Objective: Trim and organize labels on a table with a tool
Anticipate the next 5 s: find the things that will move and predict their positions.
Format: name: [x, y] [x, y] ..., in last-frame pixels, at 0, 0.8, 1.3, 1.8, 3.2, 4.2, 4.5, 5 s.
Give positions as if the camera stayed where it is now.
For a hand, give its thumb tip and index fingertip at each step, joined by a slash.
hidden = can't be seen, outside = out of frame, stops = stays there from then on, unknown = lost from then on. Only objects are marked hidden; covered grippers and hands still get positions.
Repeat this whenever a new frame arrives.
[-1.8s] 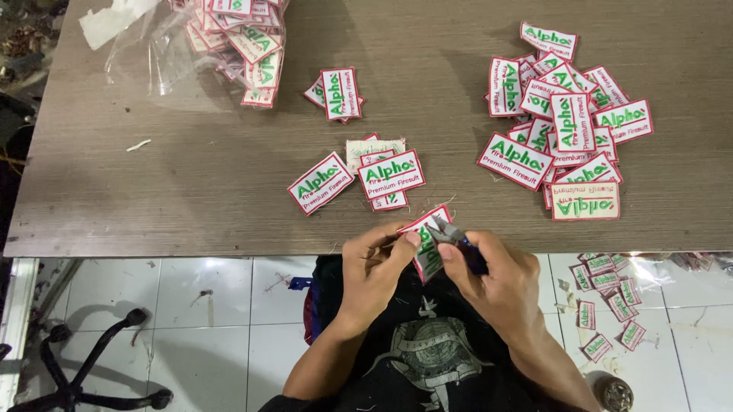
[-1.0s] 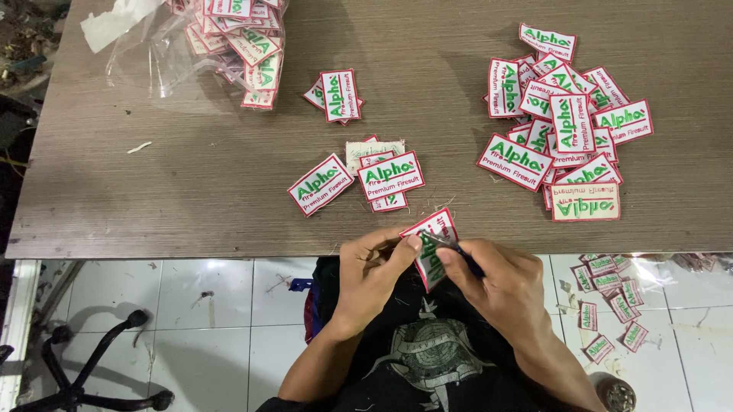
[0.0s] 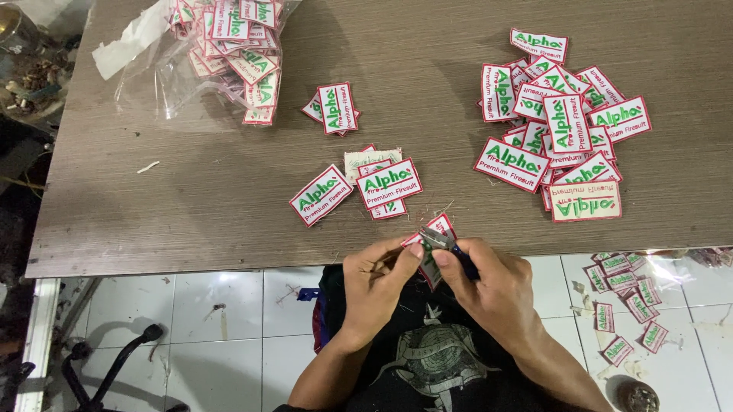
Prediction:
red-bordered white Alpha label: [433, 248] [440, 259] [437, 257] [441, 268] [432, 235] [411, 253] [411, 256] [443, 239]
blue-handled thread snips: [454, 250] [481, 256] [482, 253] [468, 235] [488, 223] [456, 250] [456, 252] [501, 238]
left hand: [418, 247]/[425, 245] [432, 257]/[425, 238] [433, 240]/[431, 234] [440, 258]/[440, 250] [420, 220]/[420, 213] [413, 246]/[368, 190] [417, 248]/[371, 190] [351, 228]/[359, 197]
right hand: [441, 257]/[459, 254] [438, 255]/[453, 265] [455, 234]/[459, 265] [431, 242]/[442, 227] [465, 217]/[469, 219] [437, 251]/[463, 243] [442, 252]/[462, 247] [476, 225]/[482, 244]

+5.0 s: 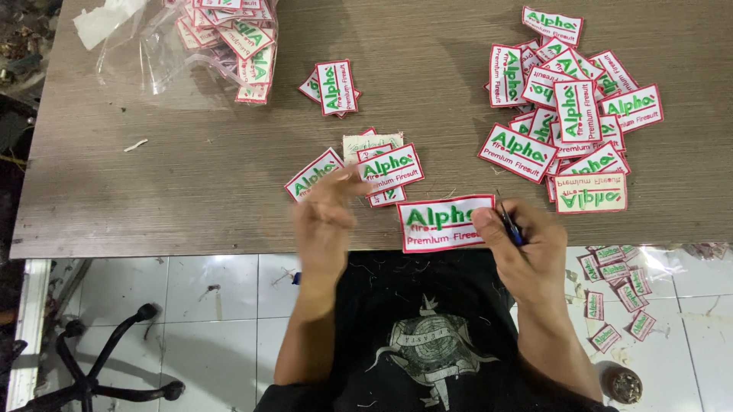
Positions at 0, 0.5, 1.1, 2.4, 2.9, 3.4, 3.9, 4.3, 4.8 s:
red-bordered white Alpha label: [448, 223] [463, 211] [455, 214] [447, 228] [431, 239] [435, 245] [437, 254] [438, 259] [442, 244]
blue-handled thread snips: [508, 223] [529, 213] [474, 242] [512, 229] [472, 248] [469, 240] [466, 249] [465, 251] [492, 262]
left hand: [354, 209]/[363, 177] [392, 210]/[384, 186] [409, 226]/[416, 221] [380, 230]/[391, 226] [411, 233]/[414, 225] [419, 241]/[423, 230] [420, 244]/[424, 235] [422, 247]/[426, 242] [394, 229]/[381, 235]
right hand: [483, 209]/[488, 229] [500, 196]/[508, 232] [460, 243]/[474, 217] [471, 226]/[480, 223] [453, 245]/[480, 233] [451, 239]/[478, 226] [452, 250]/[471, 239] [451, 253]/[467, 239] [455, 254]/[480, 250]

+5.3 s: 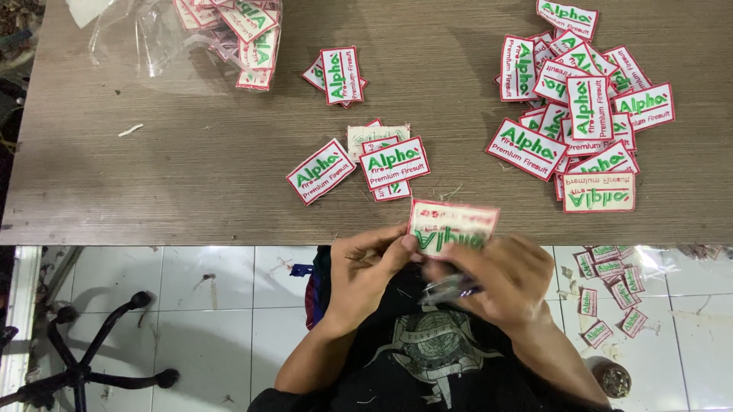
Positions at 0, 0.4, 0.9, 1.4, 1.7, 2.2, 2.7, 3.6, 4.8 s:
red-bordered white Alpha label: [451, 229] [441, 249] [440, 264] [440, 264] [440, 266] [442, 274] [452, 264] [431, 257] [436, 250]
blue-handled thread snips: [454, 288] [469, 253] [472, 256] [467, 254] [465, 255] [474, 255] [478, 235] [463, 250] [487, 266]
left hand: [419, 240]/[418, 225] [416, 250]/[421, 243] [413, 252]/[422, 245] [416, 252]/[422, 245] [415, 257]/[424, 252] [416, 257]/[424, 246] [423, 257]/[432, 248] [425, 241]/[426, 234] [406, 237]/[412, 234]
right hand: [441, 271]/[455, 251] [449, 255]/[470, 240] [457, 260]/[476, 248] [453, 262]/[472, 245] [447, 261]/[467, 248] [456, 257]/[477, 251] [440, 272]/[459, 220] [447, 249]/[467, 241] [466, 268]/[494, 263]

